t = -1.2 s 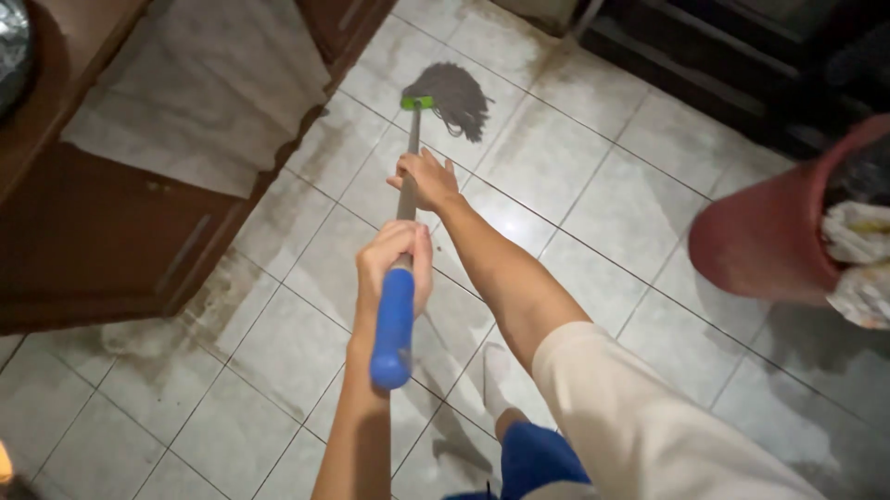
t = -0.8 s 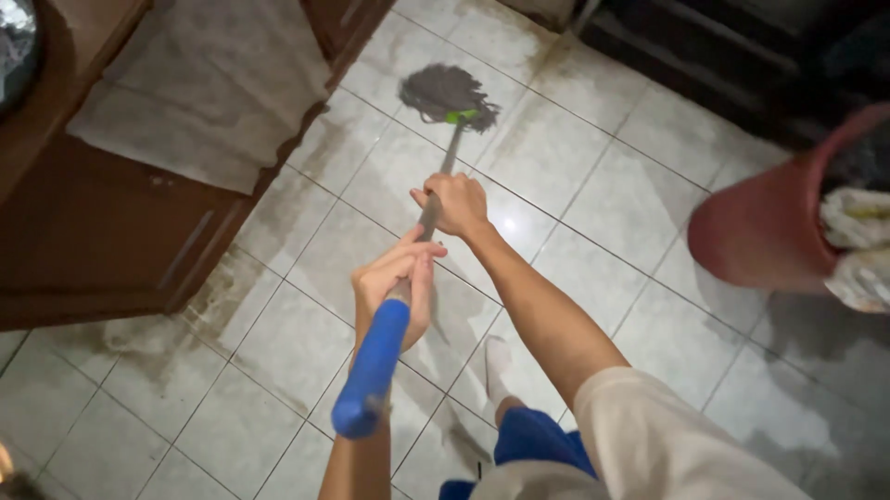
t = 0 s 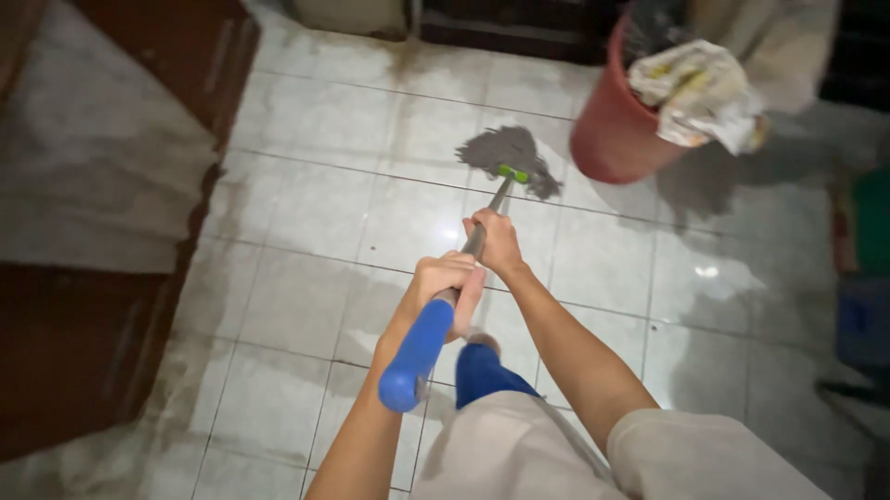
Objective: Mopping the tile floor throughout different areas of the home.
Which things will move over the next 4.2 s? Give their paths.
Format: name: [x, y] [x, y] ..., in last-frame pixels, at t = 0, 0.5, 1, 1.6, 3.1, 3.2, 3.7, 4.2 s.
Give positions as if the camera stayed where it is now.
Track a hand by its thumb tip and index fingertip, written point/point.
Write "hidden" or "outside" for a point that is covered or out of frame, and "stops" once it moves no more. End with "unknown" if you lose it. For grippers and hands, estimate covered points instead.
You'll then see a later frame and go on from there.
string mop with blue grip: [476, 242] [297, 161] [293, 139] [467, 143] [476, 222] [502, 220] [428, 264] [304, 384]
left hand: [480, 273]/[462, 298] [290, 138]/[299, 162] [261, 108]/[267, 134] [436, 118]/[429, 141] [478, 230]/[469, 259] [504, 229]/[497, 258] [421, 294]/[427, 321] [287, 435]/[311, 456]
right hand: [465, 221]/[471, 225] [287, 166]/[298, 166] [289, 164]/[318, 155] [468, 149]/[482, 160] [459, 222]/[474, 221] [485, 219]/[497, 217] [419, 249]/[425, 245] [304, 363]/[309, 355]

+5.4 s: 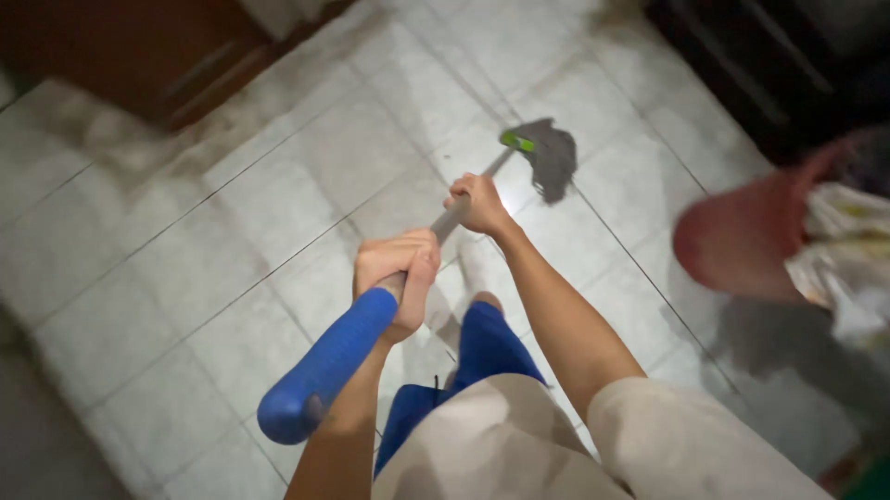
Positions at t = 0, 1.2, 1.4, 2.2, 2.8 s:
string mop with blue grip: [449, 222] [593, 345] [620, 367] [234, 251] [304, 314]
left hand: [426, 249]/[421, 280] [623, 423]/[598, 444] [642, 445]/[611, 458] [163, 307]/[157, 338] [186, 387]/[197, 416]
right hand: [449, 201]/[457, 204] [566, 298]/[579, 305] [593, 318]/[603, 327] [264, 225]/[269, 222] [339, 274]/[348, 272]

